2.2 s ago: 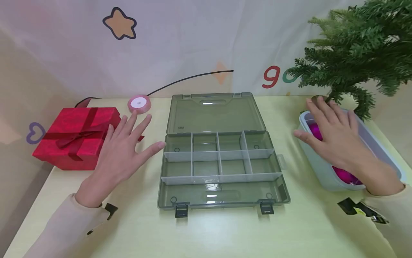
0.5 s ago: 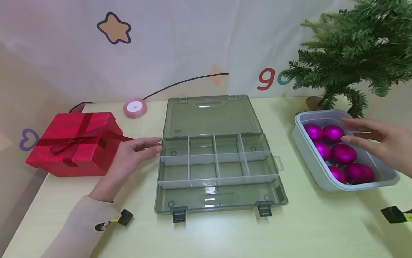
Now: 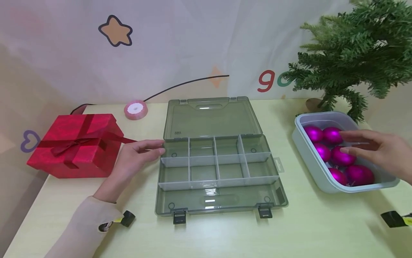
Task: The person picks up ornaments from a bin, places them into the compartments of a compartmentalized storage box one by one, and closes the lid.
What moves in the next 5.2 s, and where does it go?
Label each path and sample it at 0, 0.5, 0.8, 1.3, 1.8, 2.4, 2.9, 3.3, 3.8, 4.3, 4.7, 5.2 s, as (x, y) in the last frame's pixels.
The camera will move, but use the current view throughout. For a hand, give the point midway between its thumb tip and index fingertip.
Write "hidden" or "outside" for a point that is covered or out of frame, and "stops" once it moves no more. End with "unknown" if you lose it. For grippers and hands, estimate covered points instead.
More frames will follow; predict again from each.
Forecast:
magenta ball ornament: (343, 156) (343, 156) (343, 155) (343, 155) (343, 139) (322, 124) (282, 120) (247, 122) (215, 126) (193, 130) (184, 135) (178, 143)
right hand: (333, 143) (336, 148) (333, 151) (335, 152) (336, 138) (319, 124) (283, 119) (249, 121) (218, 125) (197, 129) (186, 133) (179, 141)

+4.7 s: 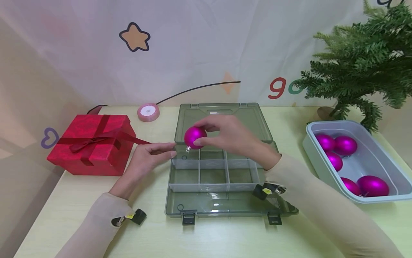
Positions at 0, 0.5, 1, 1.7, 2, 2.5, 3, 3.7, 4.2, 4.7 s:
magenta ball ornament: (196, 138) (189, 145) (186, 149) (187, 151) (186, 155) stops
right hand: (198, 136) (190, 143) (189, 147) (191, 147) (195, 144) (220, 134) (266, 127) (319, 133) (326, 148) (327, 155)

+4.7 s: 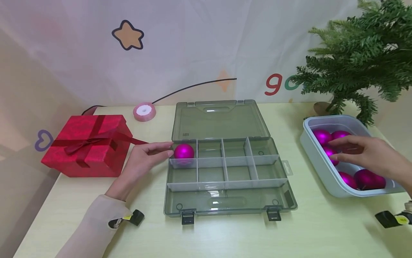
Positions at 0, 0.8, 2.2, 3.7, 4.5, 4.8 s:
magenta ball ornament: (330, 156) (335, 149) (292, 124) (215, 140) (211, 148) (212, 149)
right hand: (324, 150) (331, 146) (296, 123) (218, 140) (214, 147) (215, 148)

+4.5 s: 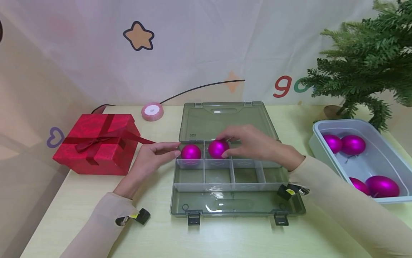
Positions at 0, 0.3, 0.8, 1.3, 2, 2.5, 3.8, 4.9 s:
magenta ball ornament: (332, 144) (332, 144) (332, 144) (332, 144) (332, 144) (332, 144) (334, 143) (347, 135)
right hand: (221, 148) (221, 150) (226, 145) (250, 133) (298, 128) (320, 134) (326, 143) (339, 133)

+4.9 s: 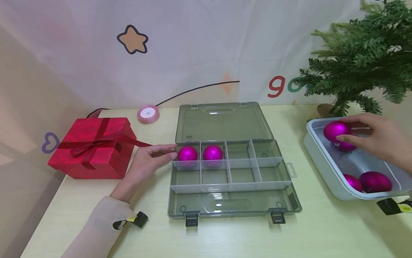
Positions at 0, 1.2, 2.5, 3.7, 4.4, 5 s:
magenta ball ornament: (337, 133) (282, 123) (241, 140) (240, 149) (241, 153) (241, 153)
right hand: (332, 131) (284, 123) (242, 138) (239, 148) (252, 138) (283, 134)

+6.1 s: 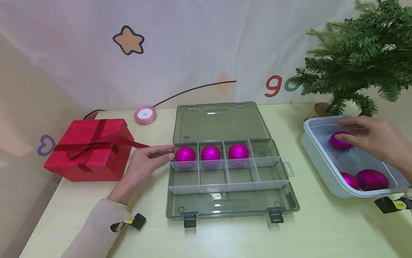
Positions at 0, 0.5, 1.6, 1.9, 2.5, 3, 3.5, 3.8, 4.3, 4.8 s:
magenta ball ornament: (342, 140) (341, 140) (340, 143) (342, 138) (336, 127) (318, 124) (294, 130) (284, 131) (271, 133) (266, 137)
right hand: (329, 132) (335, 135) (333, 140) (336, 136) (334, 127) (319, 126) (296, 131) (286, 131) (274, 132) (268, 136)

